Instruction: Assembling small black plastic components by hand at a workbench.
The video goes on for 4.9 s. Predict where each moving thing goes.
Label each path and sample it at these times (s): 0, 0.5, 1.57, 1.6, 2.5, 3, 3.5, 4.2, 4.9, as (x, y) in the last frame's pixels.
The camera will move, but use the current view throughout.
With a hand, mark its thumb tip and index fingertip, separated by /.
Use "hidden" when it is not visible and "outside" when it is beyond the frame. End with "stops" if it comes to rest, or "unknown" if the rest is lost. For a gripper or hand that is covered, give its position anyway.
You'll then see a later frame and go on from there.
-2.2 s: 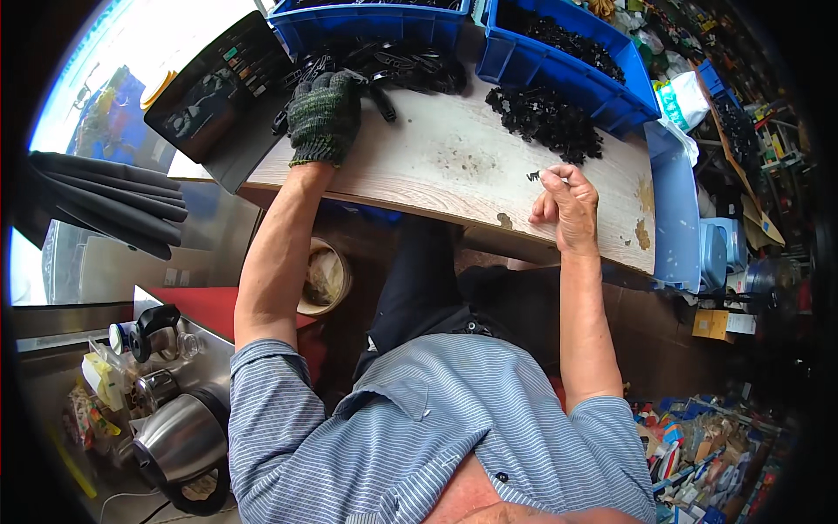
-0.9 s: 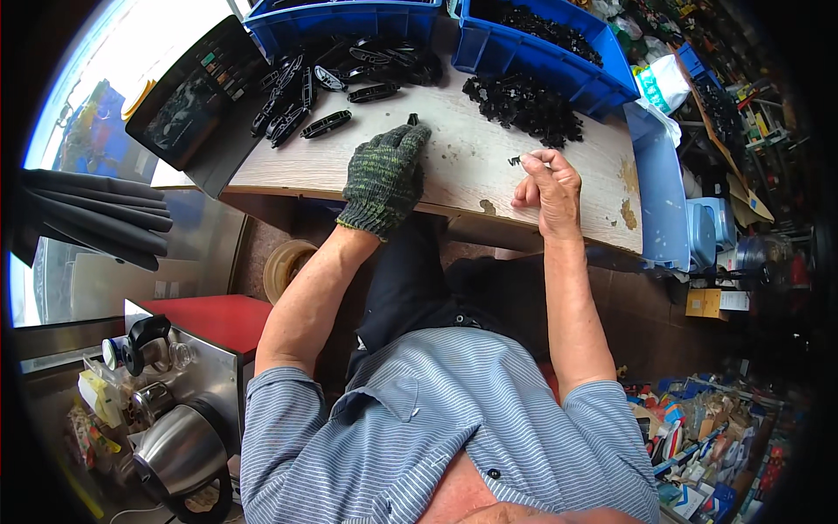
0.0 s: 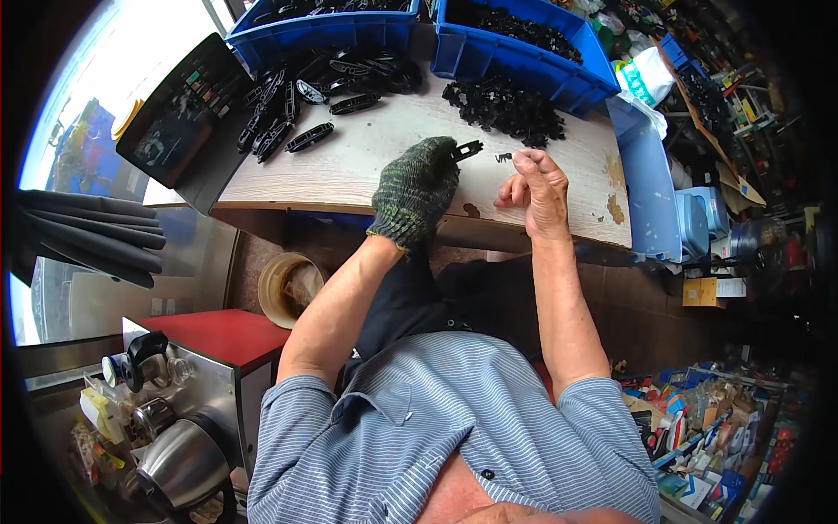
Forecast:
black oblong plastic housing: (462, 152) (496, 166) (494, 170) (496, 171) hidden hidden hidden hidden hidden
left hand: (453, 166)/(451, 150) (498, 177)/(498, 163) (494, 163)/(489, 166) (496, 164)/(491, 166) (489, 124)/(492, 117) (474, 138)/(476, 126) (471, 173)/(470, 152) (479, 175)/(479, 159) (499, 147)/(498, 158)
right hand: (517, 156)/(513, 157) (515, 163)/(514, 160) (501, 160)/(511, 183) (503, 160)/(513, 184) (627, 172)/(617, 185) (551, 155)/(550, 160) (506, 148)/(509, 148) (503, 149)/(508, 148) (503, 157)/(499, 159)

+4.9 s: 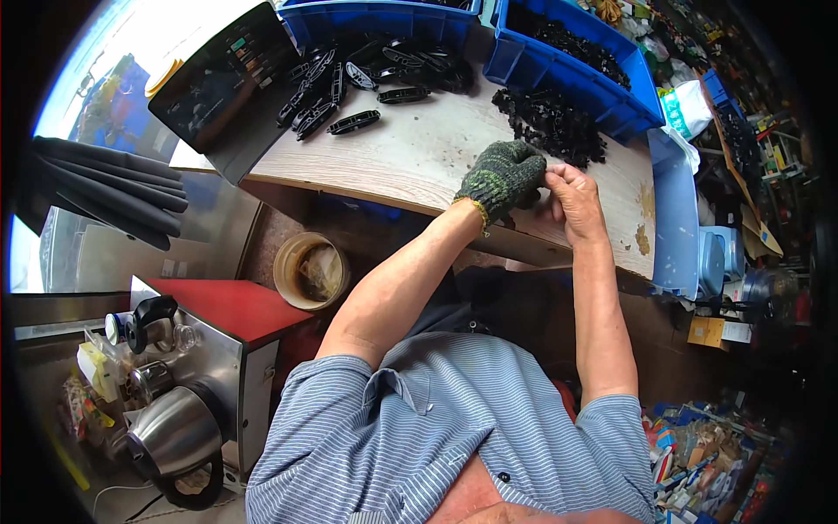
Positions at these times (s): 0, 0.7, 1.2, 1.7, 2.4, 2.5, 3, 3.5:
black oblong plastic housing: (354, 122) (370, 123) (382, 124) (492, 167) (532, 178) (531, 179) (527, 178) (535, 188)
left hand: (543, 163)/(539, 173) (391, 139)/(379, 108) (388, 132)/(372, 122) (485, 182)/(481, 163) (530, 187)/(528, 180) (526, 175)/(522, 176) (522, 174)/(519, 172) (525, 180)/(523, 171)
right hand: (545, 173)/(540, 174) (551, 175)/(549, 176) (553, 177)/(551, 178) (553, 178)/(551, 175) (539, 181)/(540, 178) (540, 177)/(539, 174) (537, 170)/(535, 183) (547, 183)/(553, 201)

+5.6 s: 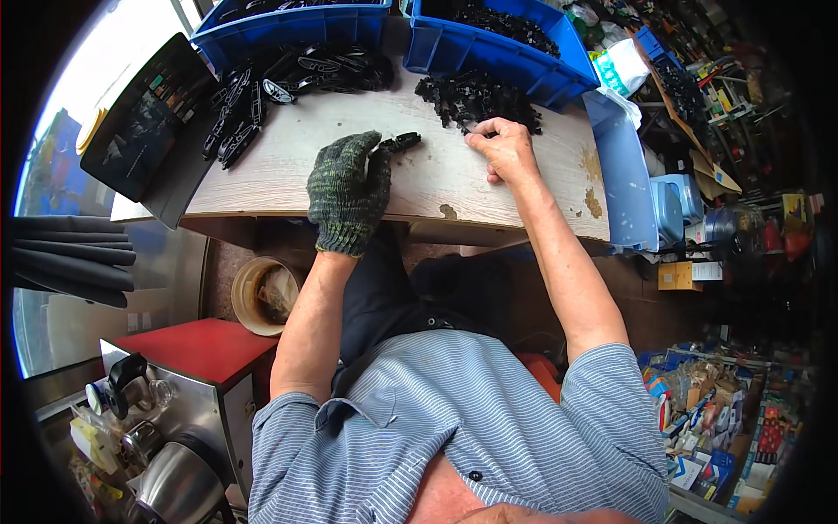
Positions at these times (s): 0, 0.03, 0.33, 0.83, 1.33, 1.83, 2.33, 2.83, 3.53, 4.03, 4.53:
black oblong plastic housing: (397, 143) (397, 144) (391, 147) (391, 147) (391, 147) (391, 147) (431, 145) (469, 162) stops
small black plastic clip: (466, 131) (468, 132) (478, 134) (475, 146) (470, 145) (472, 149) (476, 145) hidden hidden hidden hidden
left hand: (381, 154)/(378, 136) (382, 156)/(378, 138) (432, 169)/(423, 148) (470, 140)/(464, 140) (461, 138)/(460, 139) (465, 152)/(462, 149) (421, 158)/(415, 139) (465, 173)/(464, 154) (466, 155)/(458, 157) (462, 158)/(459, 155) (244, 142)/(226, 128)
right hand: (468, 137)/(474, 136) (468, 137)/(475, 137) (477, 141)/(482, 141) (472, 153)/(473, 151) (468, 153)/(471, 147) (476, 152)/(477, 152) (488, 149)/(485, 149) (481, 159)/(479, 156) (477, 151)/(477, 152) (471, 152)/(486, 172) (488, 149)/(500, 173)

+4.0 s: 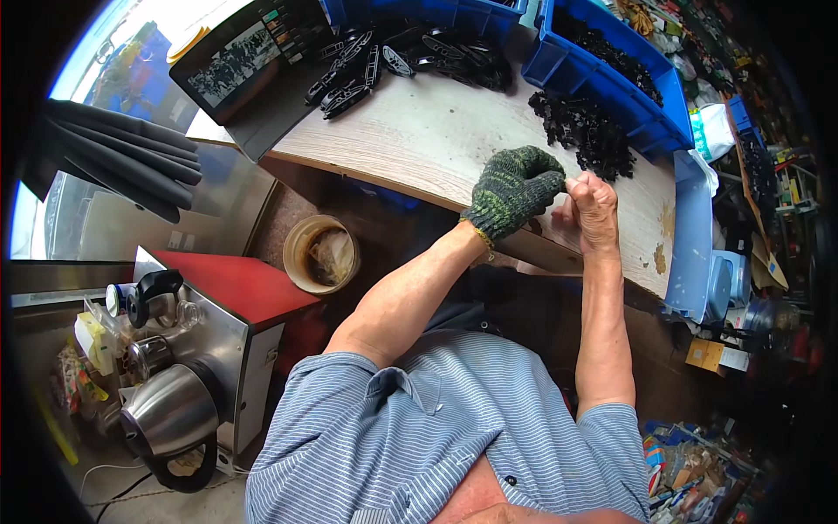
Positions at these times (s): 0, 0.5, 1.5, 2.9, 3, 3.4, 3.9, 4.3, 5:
black oblong plastic housing: (562, 183) (566, 181) (657, 207) hidden hidden hidden hidden hidden hidden
black oblong plastic housing: hidden hidden (432, 130) (511, 156) (508, 158) (508, 158) (508, 158) (518, 157) (572, 194)
black oblong plastic housing: hidden hidden (432, 117) (450, 120) stops
small black plastic clip: (554, 167) (554, 167) (554, 167) (557, 164) (564, 164) (569, 183) (564, 177) (566, 192) (579, 192)
left hand: (560, 179)/(556, 175) (352, 99)/(337, 80) (415, 136)/(408, 127) (495, 166)/(507, 147) (500, 168)/(508, 149) (552, 188)/(561, 170) (555, 172)/(554, 173) (520, 175)/(512, 147) (562, 208)/(566, 185)
right hand: (569, 176)/(576, 199) (585, 179)/(589, 204) (667, 207)/(657, 227) (562, 169)/(565, 174) (568, 171)/(570, 177) (573, 183)/(568, 190) (572, 184)/(568, 180) (576, 191)/(574, 193) (584, 194)/(582, 193)

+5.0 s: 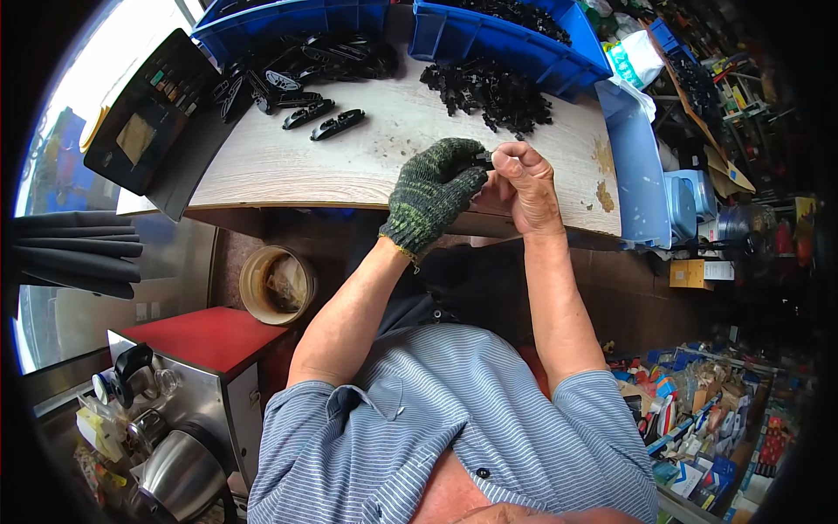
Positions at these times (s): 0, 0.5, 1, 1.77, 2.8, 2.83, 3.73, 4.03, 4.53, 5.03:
black oblong plastic housing: (338, 124) (338, 124) (338, 124) (338, 124) (338, 124) (338, 124) (338, 124) (338, 124) (338, 124) (365, 132)
small black plastic clip: hidden hidden hidden hidden hidden hidden (494, 156) (478, 154) stops
left hand: (478, 176)/(477, 151) (478, 155)/(474, 154) (471, 154)/(467, 155) (477, 164)/(475, 160) (481, 181)/(478, 163) (483, 183)/(479, 165) (492, 144)/(488, 159) (471, 146)/(479, 150) (468, 150)/(472, 146) (374, 138)/(352, 126)
right hand: (497, 155)/(496, 154) (489, 156)/(488, 155) (487, 147)/(486, 150) (495, 156)/(500, 179) (518, 135)/(523, 139) (516, 135)/(523, 139) (486, 160)/(488, 159) (480, 164)/(483, 157) (480, 159)/(482, 157) (488, 155)/(487, 155)

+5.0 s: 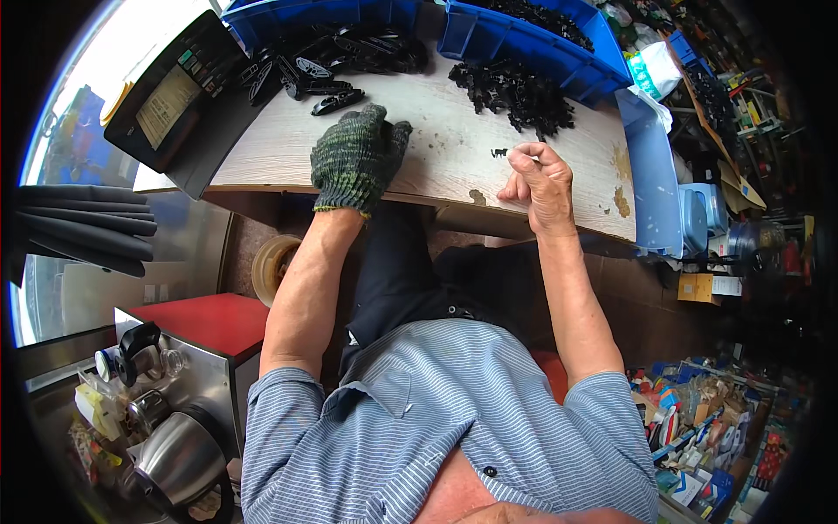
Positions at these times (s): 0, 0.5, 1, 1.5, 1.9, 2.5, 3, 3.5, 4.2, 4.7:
black oblong plastic housing: (394, 122) (420, 132) (504, 167) (500, 163) (497, 159) (533, 156) hidden hidden hidden hidden
black oblong plastic housing: (338, 101) (338, 101) (338, 101) (338, 101) (338, 101) (338, 101) (394, 108) (409, 112) stops
left hand: (402, 129)/(380, 116) (410, 145)/(408, 124) (501, 175)/(500, 157) (502, 158)/(499, 158) (492, 154)/(489, 155) (414, 124)/(403, 100) (382, 121)/(378, 110) (394, 125)/(385, 101) (460, 163)/(457, 142) (511, 145)/(507, 148)
right hand: (513, 153)/(512, 153) (516, 148)/(516, 149) (518, 159)/(516, 156) (514, 159)/(513, 156) (509, 151)/(514, 168) (554, 150)/(554, 177) (580, 147)/(582, 152) (538, 135)/(542, 137) (538, 135)/(540, 136) (513, 151)/(510, 154)

